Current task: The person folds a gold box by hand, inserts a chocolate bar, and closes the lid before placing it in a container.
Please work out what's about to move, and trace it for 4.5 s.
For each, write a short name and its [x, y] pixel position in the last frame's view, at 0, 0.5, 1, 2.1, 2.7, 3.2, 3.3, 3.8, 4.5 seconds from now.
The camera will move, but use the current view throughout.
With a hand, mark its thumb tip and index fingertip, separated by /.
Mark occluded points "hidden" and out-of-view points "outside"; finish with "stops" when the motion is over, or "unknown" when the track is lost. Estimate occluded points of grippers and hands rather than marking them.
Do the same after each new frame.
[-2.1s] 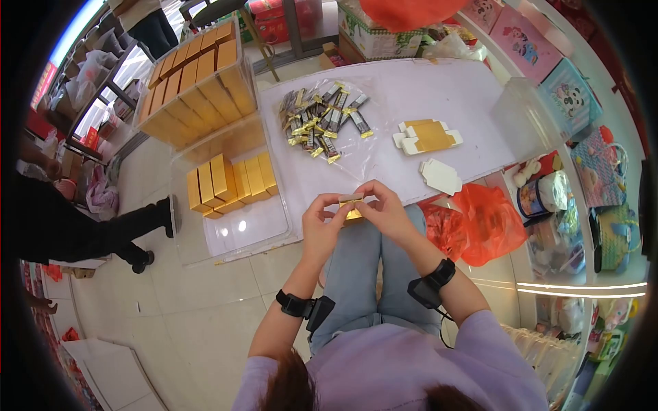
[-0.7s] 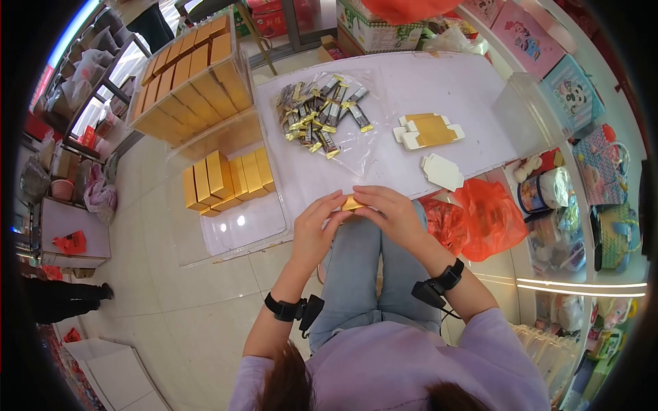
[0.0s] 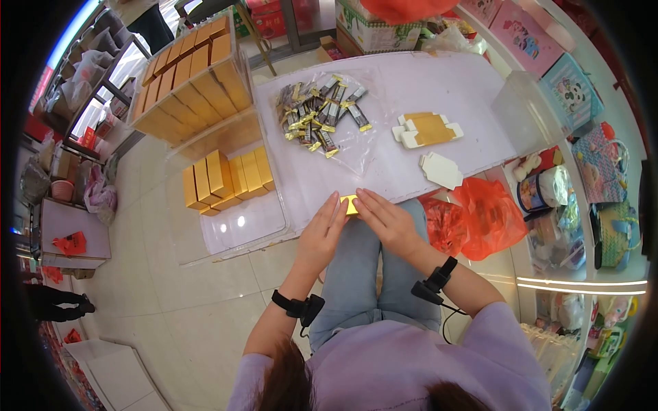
gold window box: [350, 204] [348, 200] [346, 194] [348, 186] [241, 154] [231, 173] [231, 169] stops
left hand: [343, 219]/[342, 198] [344, 215]/[342, 200] [327, 211]/[319, 192] [347, 207]/[323, 183] [229, 199]/[205, 175] [244, 216]/[216, 186] unknown
right hand: [369, 219]/[359, 199] [372, 204]/[376, 180] [364, 206]/[364, 184] [366, 194]/[369, 168] [261, 175]/[261, 142] [237, 197]/[232, 166] [236, 197]/[232, 166] [247, 190]/[230, 152] [430, 136]/[423, 121]

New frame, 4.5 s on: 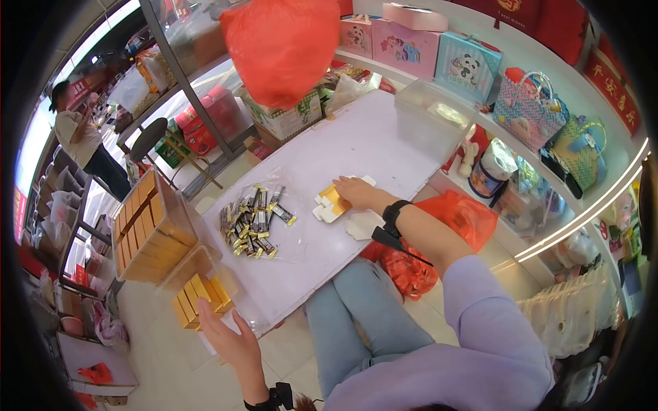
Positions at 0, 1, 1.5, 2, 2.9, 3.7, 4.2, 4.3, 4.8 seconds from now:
gold window box: [335, 198] [357, 237] [346, 244] [319, 253] [306, 278] [300, 286] [300, 294] stops
left hand: [228, 315]/[203, 301] [344, 249]/[341, 232] [330, 257]/[331, 237] [299, 242]/[309, 239] [286, 265]/[285, 272] [306, 286]/[290, 267] [312, 298]/[301, 284] [311, 297]/[299, 282] [309, 297]/[280, 274]
right hand: [348, 199]/[337, 190] [379, 250]/[352, 215] [368, 250]/[344, 224] [325, 247]/[317, 239] [297, 271]/[289, 251] [298, 271]/[294, 263] [292, 257]/[288, 257] [292, 264]/[287, 263] [295, 268]/[285, 264]

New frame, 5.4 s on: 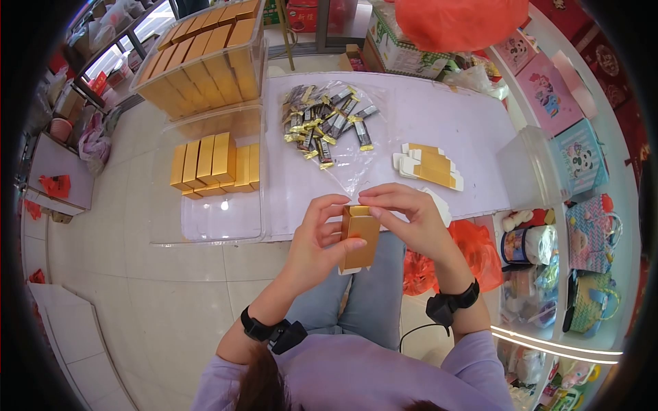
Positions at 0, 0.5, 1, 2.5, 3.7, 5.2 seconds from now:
gold window box: [360, 237] [359, 237] [347, 222] [328, 202] stops
white and gold insert card: [439, 206] [439, 206] [439, 206] [425, 241] [399, 243] [387, 240]
left hand: [362, 245]/[343, 200] [361, 241]/[346, 199] [348, 225]/[333, 204] [415, 240]/[413, 233] [391, 237]/[390, 233] [372, 251]/[368, 238]
right hand: [376, 212]/[364, 200] [371, 216]/[363, 202] [356, 233]/[349, 189] [442, 237]/[459, 224] [417, 241]/[415, 234] [397, 252]/[401, 232]

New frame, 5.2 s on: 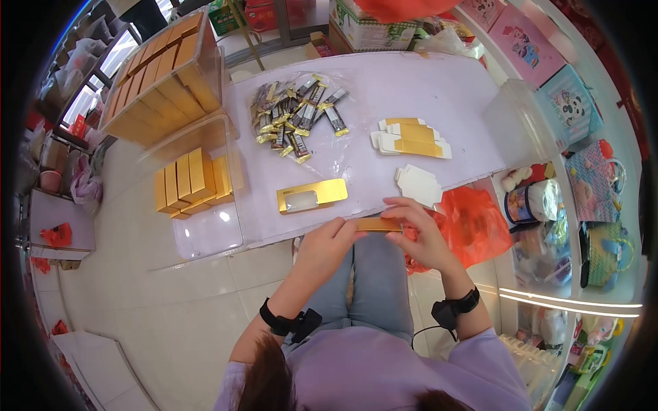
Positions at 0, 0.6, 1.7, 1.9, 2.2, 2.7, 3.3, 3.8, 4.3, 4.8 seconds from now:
white and gold insert card: [376, 224] [363, 195] [355, 196] hidden hidden hidden hidden hidden hidden hidden
wrapped chocolate bar: [336, 120] [336, 120] [336, 120] [336, 120] [336, 120] [336, 120] [333, 119] [329, 147] [349, 169] [316, 194]
left hand: [362, 239]/[354, 226] [301, 215]/[302, 187] [302, 217]/[294, 193] [303, 217]/[295, 194] [303, 218]/[295, 193] [303, 217]/[294, 193] [299, 213]/[289, 193] [299, 211]/[288, 191] [298, 211]/[282, 193] unknown
right hand: [387, 235]/[388, 214] [370, 214]/[374, 190] [350, 196]/[359, 174] [343, 198]/[352, 179] [355, 187]/[358, 174] [349, 187]/[349, 180] [334, 135]/[338, 118] [350, 148]/[353, 138] [360, 173]/[360, 160] [340, 193]/[339, 178]

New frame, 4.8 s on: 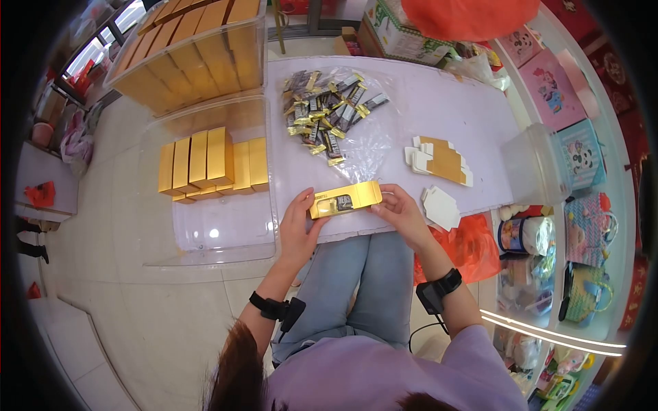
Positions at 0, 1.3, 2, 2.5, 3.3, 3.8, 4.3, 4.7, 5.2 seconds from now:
gold window box: hidden [344, 203] [345, 202] [345, 202] [346, 203] [346, 203] [357, 220] [353, 229] [353, 231]
wrapped chocolate bar: [332, 147] [358, 156] [390, 197] [387, 201] hidden hidden hidden hidden hidden
right hand: [374, 207]/[372, 190] [375, 170]/[376, 160] [398, 197]/[390, 191] [392, 200]/[384, 195] [368, 207]/[362, 197] [372, 211]/[364, 204] [365, 233]/[369, 198] [359, 236]/[363, 214] [364, 229]/[364, 214]

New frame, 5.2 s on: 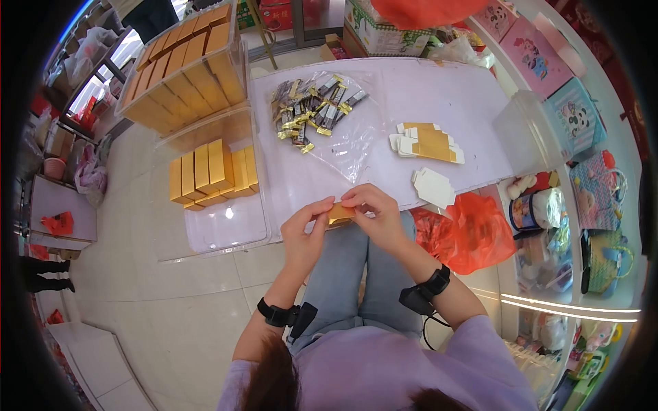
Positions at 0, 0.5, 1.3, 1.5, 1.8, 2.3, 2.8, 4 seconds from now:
gold window box: [340, 214] [342, 215] [342, 213] [341, 212] [340, 212] [338, 213] [328, 202] [344, 190]
left hand: [325, 212]/[328, 203] [334, 228]/[336, 207] [333, 226]/[335, 208] [332, 227]/[335, 207] [332, 227]/[335, 207] [333, 223]/[330, 201] [344, 228]/[344, 214] [312, 216]/[314, 192]
right hand: [351, 211]/[348, 196] [351, 227]/[347, 204] [352, 224]/[346, 209] [351, 225]/[347, 210] [352, 225]/[346, 210] [359, 230]/[348, 210] [351, 216]/[353, 202] [350, 210]/[357, 189]

